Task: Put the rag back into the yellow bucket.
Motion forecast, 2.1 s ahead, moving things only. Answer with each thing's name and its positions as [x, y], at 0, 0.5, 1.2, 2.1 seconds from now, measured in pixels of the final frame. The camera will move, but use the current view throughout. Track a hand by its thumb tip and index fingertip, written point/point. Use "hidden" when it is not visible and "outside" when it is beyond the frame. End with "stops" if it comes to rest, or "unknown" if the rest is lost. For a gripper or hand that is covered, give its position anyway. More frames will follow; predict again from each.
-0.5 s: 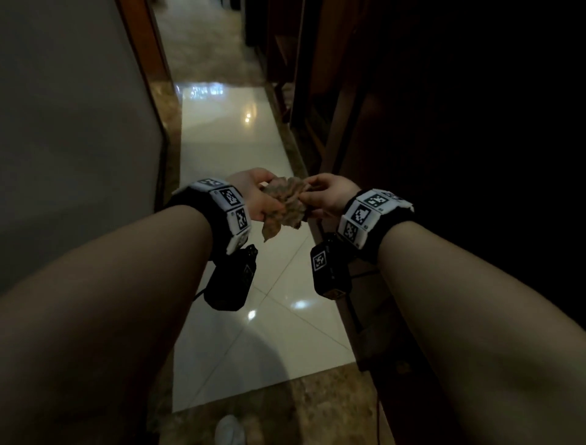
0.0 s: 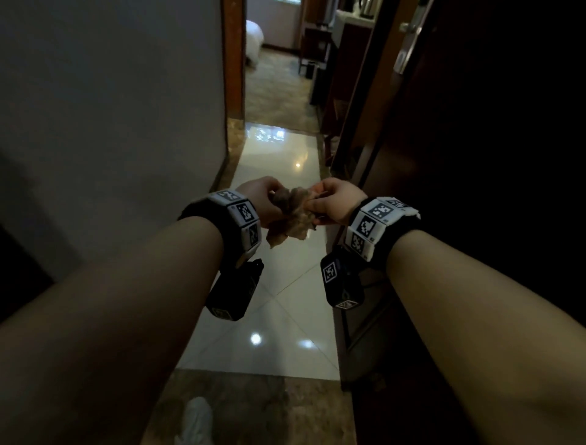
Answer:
brown patterned rag: [292, 215] [208, 354] hidden outside
left hand: [284, 213]/[284, 194] [194, 342]/[182, 342] unknown
right hand: [308, 206]/[310, 197] [232, 334]/[232, 328] unknown

